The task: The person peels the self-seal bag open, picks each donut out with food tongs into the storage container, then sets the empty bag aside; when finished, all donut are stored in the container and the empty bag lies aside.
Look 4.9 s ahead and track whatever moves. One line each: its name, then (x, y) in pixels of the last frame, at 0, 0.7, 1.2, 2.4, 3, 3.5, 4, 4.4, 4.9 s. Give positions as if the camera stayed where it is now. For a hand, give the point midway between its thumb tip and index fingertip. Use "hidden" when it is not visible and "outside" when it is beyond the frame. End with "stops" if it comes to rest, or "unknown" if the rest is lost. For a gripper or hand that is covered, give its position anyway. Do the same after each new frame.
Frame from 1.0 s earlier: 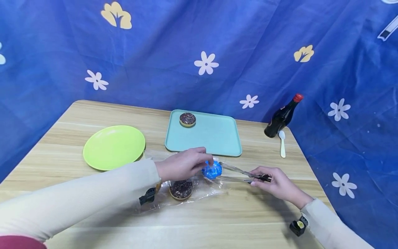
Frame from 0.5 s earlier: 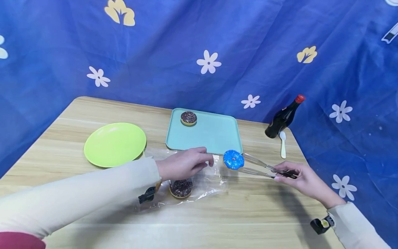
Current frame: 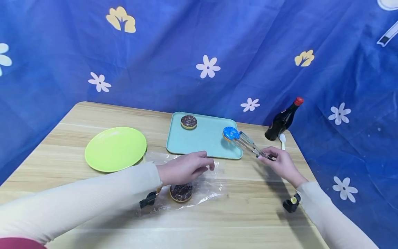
metal food tongs: (251, 145) (235, 137) (235, 136) (255, 162) (238, 176) (219, 180) (211, 180) stops
blue frosted donut: (231, 134) (218, 126) stops
right hand: (250, 156) (231, 143) (232, 141) (253, 167) (236, 180) (218, 183) (211, 184) stops

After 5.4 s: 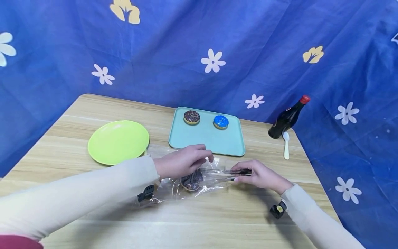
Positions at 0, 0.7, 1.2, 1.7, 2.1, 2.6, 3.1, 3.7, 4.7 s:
metal food tongs: (222, 174) (257, 172) (261, 156) (228, 140) (218, 139) (217, 140) (228, 140) (248, 162) (221, 172)
chocolate sprinkle donut: (192, 180) (226, 170) (232, 147) (204, 133) (193, 133) stops
right hand: (222, 177) (258, 177) (261, 162) (227, 145) (215, 145) (214, 145) (226, 147) (251, 166) (218, 174)

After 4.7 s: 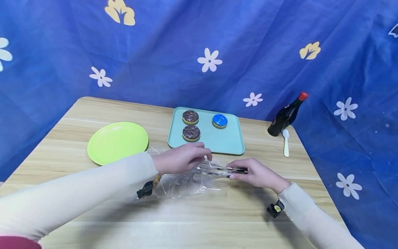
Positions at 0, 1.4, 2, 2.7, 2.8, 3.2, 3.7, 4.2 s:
metal food tongs: (220, 171) (188, 174) (188, 175) (204, 175) (212, 174) (233, 174) (251, 168) (253, 145)
light blue frosted donut: (156, 181) (156, 181) (157, 183) (173, 180) (180, 178) (202, 173) (221, 163) (228, 135)
right hand: (217, 173) (187, 173) (186, 173) (204, 175) (210, 175) (231, 177) (249, 173) (250, 151)

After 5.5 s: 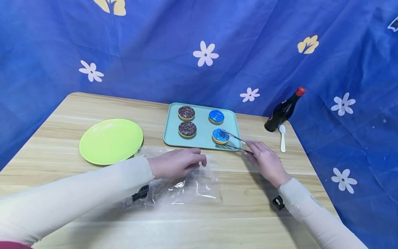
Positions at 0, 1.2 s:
metal food tongs: (237, 145) (261, 143)
left hand: (190, 168) (180, 183)
right hand: (235, 148) (257, 150)

